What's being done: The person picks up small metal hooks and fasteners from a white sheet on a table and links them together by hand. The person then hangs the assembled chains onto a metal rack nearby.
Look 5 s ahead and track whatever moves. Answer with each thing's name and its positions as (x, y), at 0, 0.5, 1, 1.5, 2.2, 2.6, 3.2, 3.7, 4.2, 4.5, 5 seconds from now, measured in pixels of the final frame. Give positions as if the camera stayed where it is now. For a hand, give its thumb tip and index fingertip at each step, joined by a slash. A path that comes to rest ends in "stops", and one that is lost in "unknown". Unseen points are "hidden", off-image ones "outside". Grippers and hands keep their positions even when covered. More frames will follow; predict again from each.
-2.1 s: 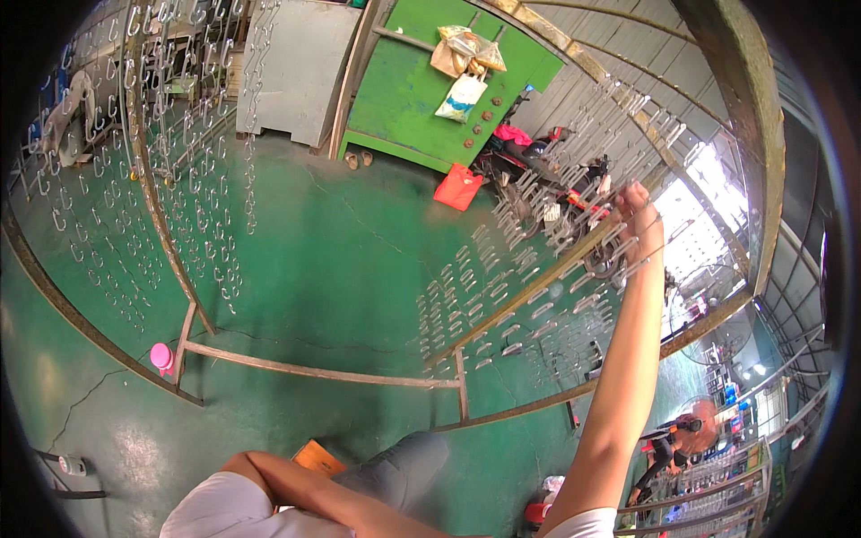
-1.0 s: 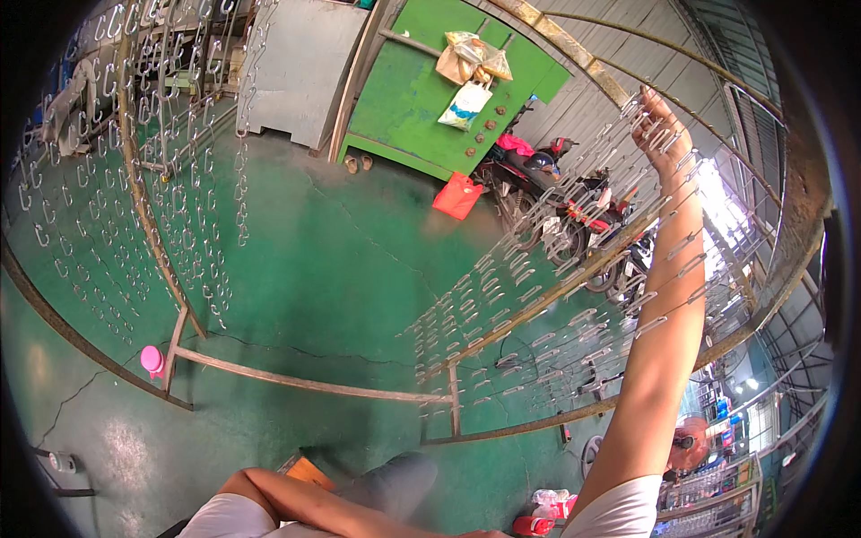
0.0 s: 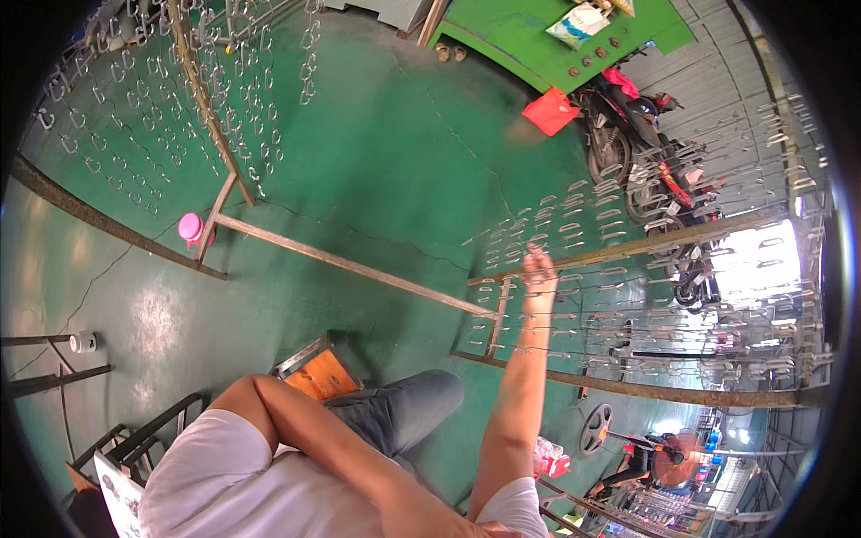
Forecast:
short chain of hooks and silver clips: hidden hidden hidden hidden (511, 450) outside outside outside outside outside outside
right hand: (538, 252)/(538, 242) (479, 239)/(487, 236) (482, 230)/(485, 226) (499, 253)/(507, 251) (509, 452)/(514, 450) outside outside outside outside outside outside

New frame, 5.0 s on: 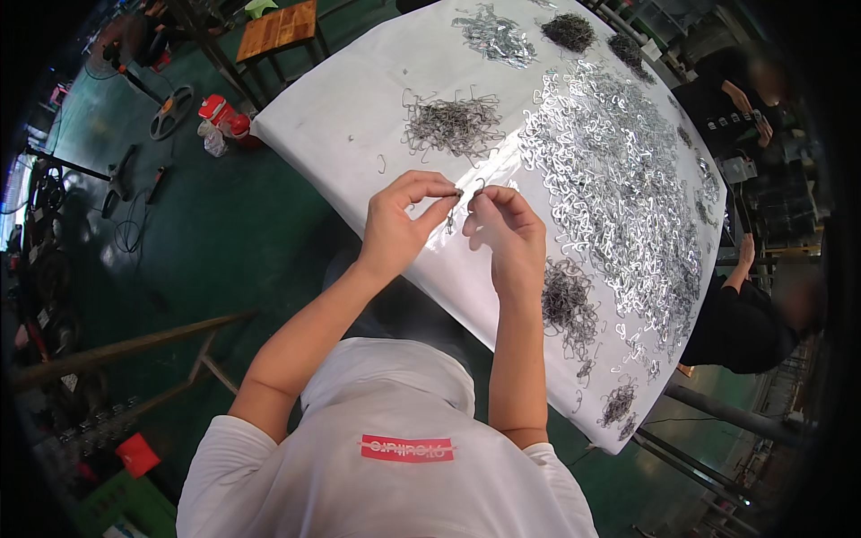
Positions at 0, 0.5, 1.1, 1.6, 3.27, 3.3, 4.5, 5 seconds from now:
short chain of hooks and silver clips: (453, 211) (535, 229) (524, 236) (467, 180) (277, 178) (279, 178) (299, 208) (302, 217)
left hand: (449, 203)/(453, 192) (496, 226)/(499, 217) (484, 202)/(483, 195) (462, 164)/(465, 156) (260, 191)/(259, 172) (260, 191)/(260, 172) (287, 223)/(283, 207) (271, 222)/(273, 210)
right hand: (480, 199)/(477, 199) (545, 224)/(548, 223) (531, 235)/(536, 231) (466, 185)/(470, 183) (397, 136)/(395, 131) (398, 135)/(396, 132) (400, 172)/(405, 167) (515, 228)/(518, 228)

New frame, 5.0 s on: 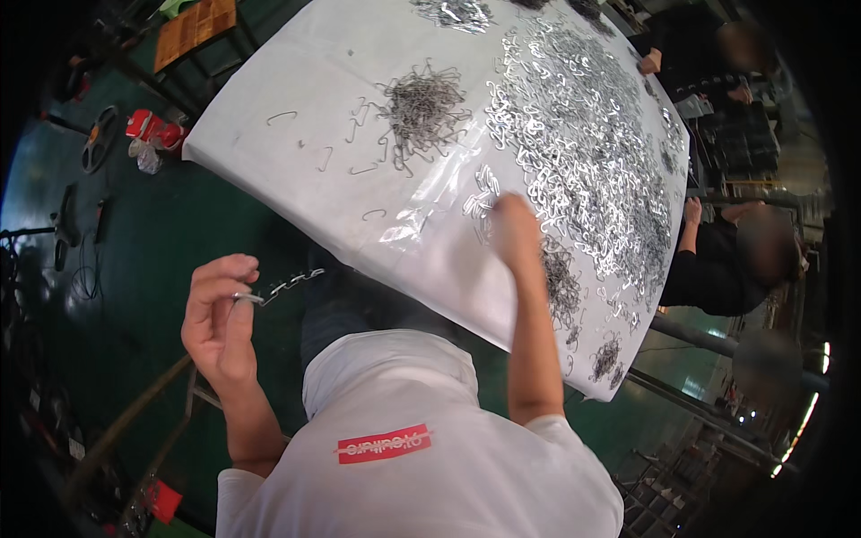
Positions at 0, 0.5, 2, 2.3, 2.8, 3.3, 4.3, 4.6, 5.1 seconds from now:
short chain of hooks and silver clips: (280, 286) (287, 296) (546, 246) (565, 285) (542, 381) (506, 388) (394, 330) (380, 330) (357, 313)
left hand: (247, 302)/(244, 288) (275, 308)/(270, 295) (394, 180)/(393, 170) (363, 213)/(359, 205) (518, 215)/(524, 197) (463, 225)/(471, 209) (383, 292)/(386, 276) (371, 324)/(374, 311) (355, 323)/(352, 314)
right hand: (491, 212)/(493, 211) (399, 176)/(402, 172) (561, 242)/(567, 242) (601, 281)/(603, 281) (568, 380)/(573, 379) (513, 403)/(522, 399) (395, 347)/(396, 341) (381, 330)/(384, 323) (369, 208)/(373, 200)

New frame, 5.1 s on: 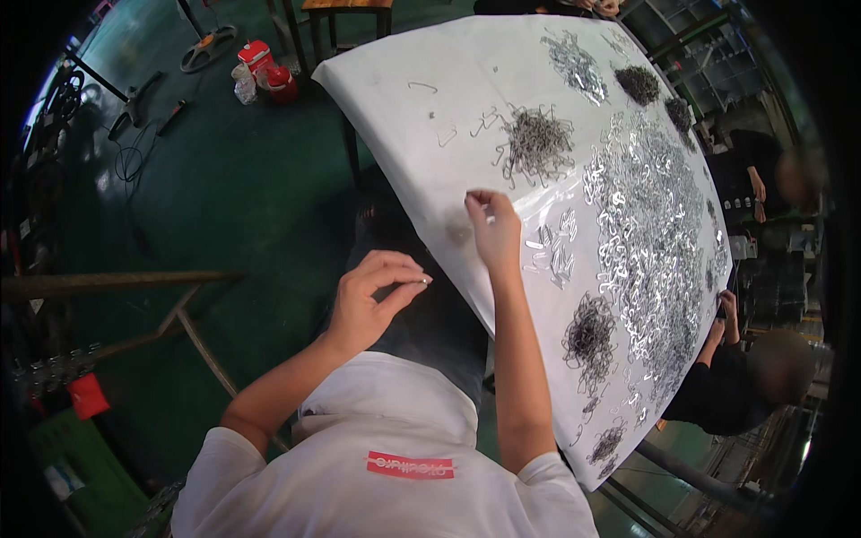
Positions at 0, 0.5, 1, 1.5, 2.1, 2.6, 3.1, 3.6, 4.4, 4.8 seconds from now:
short chain of hooks and silver clips: (425, 280) (440, 288) (448, 307) (461, 310) (468, 309) (465, 307) (474, 319) (486, 328) (479, 319) (473, 299)
left hand: (418, 289)/(421, 278) (437, 293)/(438, 283) (439, 310)/(445, 303) (450, 314)/(457, 304) (457, 313)/(464, 303) (453, 312)/(463, 303) (462, 320)/(469, 310) (518, 269)/(521, 265) (485, 308)/(488, 296) (466, 300)/(471, 288)
right hand: (468, 199)/(471, 195) (457, 162)/(462, 162) (470, 298)/(463, 290) (478, 318)/(477, 312) (495, 308)/(492, 305) (497, 302)/(493, 298) (485, 318)/(487, 315) (491, 337)/(492, 335) (477, 325)/(481, 322) (464, 311)/(467, 308)

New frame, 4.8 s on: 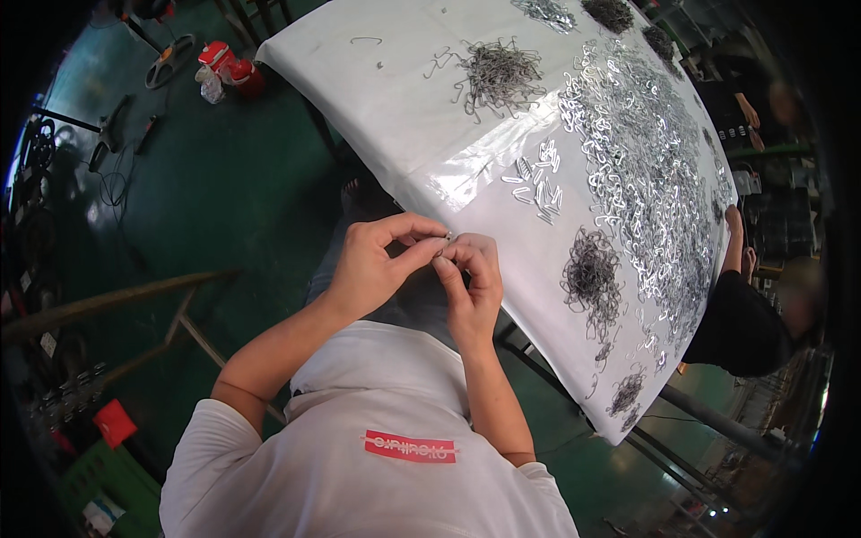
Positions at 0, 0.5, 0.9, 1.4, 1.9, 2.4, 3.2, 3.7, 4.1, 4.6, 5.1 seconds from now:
short chain of hooks and silver clips: (444, 245) (424, 233) (430, 236) (438, 252) (450, 256) (458, 269) (464, 272) (458, 277) (458, 260) (439, 249) (444, 257)
left hand: (434, 246)/(439, 232) (414, 243)/(416, 229) (421, 243)/(424, 231) (433, 258)/(436, 245) (447, 260)/(451, 250) (455, 273)/(462, 261) (506, 175)/(505, 168) (497, 203)/(498, 193) (456, 252)/(456, 242) (439, 256)/(440, 243) (438, 262)/(442, 252)
right hand: (437, 260)/(441, 256) (427, 103)/(446, 75) (437, 166)/(440, 126) (441, 74)/(441, 69) (472, 152)/(473, 151) (485, 271)/(485, 268) (474, 285)/(479, 284) (465, 281)/(467, 279) (452, 271)/(456, 268) (477, 228)/(477, 223) (478, 149)/(486, 148)

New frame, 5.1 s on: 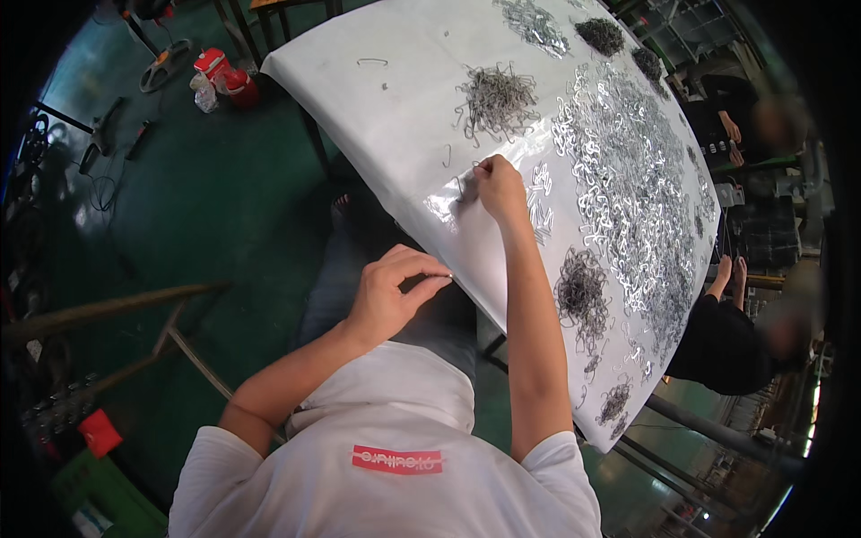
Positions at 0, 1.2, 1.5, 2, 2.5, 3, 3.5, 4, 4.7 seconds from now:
short chain of hooks and silver clips: (445, 277) (490, 301) (475, 303) (465, 285) (442, 262) (442, 277) (472, 292) (493, 297) (468, 300)
thin dark wire hook: (476, 167) (517, 300) (503, 305) hidden hidden hidden hidden hidden hidden
thin dark wire hook: (448, 156) (448, 156) (448, 156) (448, 156) (448, 156) (474, 202) (489, 296) (518, 296) (497, 300)
flat silver clip: hidden hidden hidden (518, 213) (518, 213) (518, 213) (518, 213) (518, 213) (503, 227)
left hand: (440, 282)/(444, 272) (505, 227)/(506, 216) (509, 226)/(510, 216) (474, 269)/(474, 260) (447, 268)/(446, 258) (446, 282)/(448, 272) (464, 294)/(473, 279) (486, 235)/(499, 221) (493, 234)/(499, 226)
right hand: (474, 171)/(481, 170) (500, 307)/(520, 309) (489, 310)/(507, 310) (467, 288)/(482, 289) (474, 184)/(479, 182) (473, 207)/(479, 203) (494, 294)/(506, 285) (509, 301)/(528, 303) (485, 304)/(501, 306)

